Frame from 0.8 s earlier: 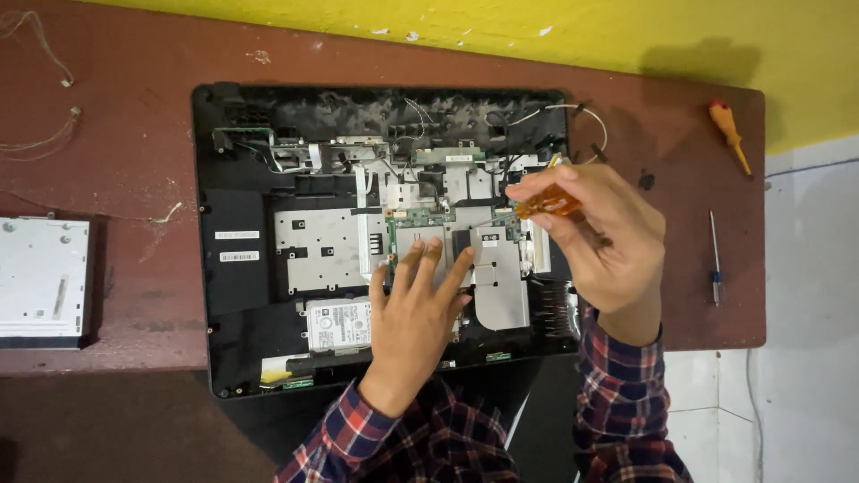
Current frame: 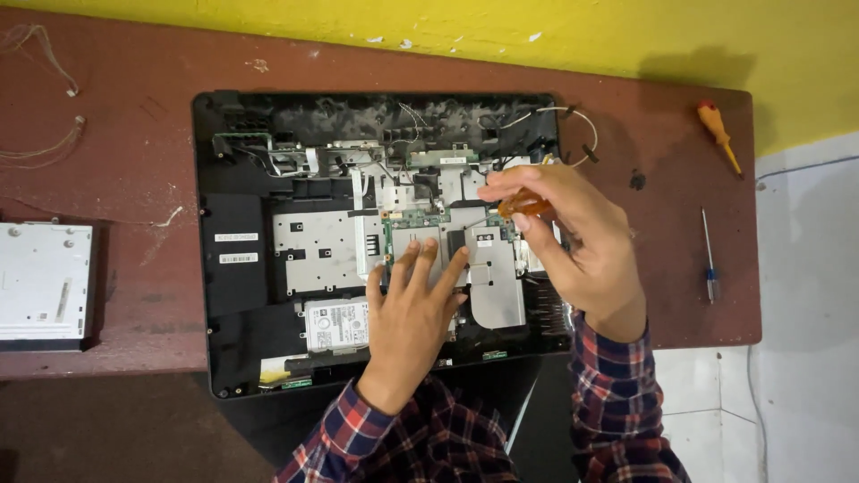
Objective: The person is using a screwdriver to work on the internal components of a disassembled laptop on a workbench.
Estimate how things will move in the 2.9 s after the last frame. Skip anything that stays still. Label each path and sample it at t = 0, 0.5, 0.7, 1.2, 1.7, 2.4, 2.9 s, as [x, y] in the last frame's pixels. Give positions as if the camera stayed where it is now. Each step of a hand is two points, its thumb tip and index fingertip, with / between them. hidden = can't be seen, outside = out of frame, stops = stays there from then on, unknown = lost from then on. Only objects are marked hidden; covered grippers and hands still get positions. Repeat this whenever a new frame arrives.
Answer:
screwdriver with translucent amber handle: [519, 207] [529, 208] [521, 213] [531, 204] stops
right hand: [522, 213]/[512, 169] [489, 215]/[535, 175] [489, 210]/[508, 179] [512, 209]/[540, 166] [530, 212]/[537, 161] [512, 206]/[543, 167] [533, 212]/[554, 154]

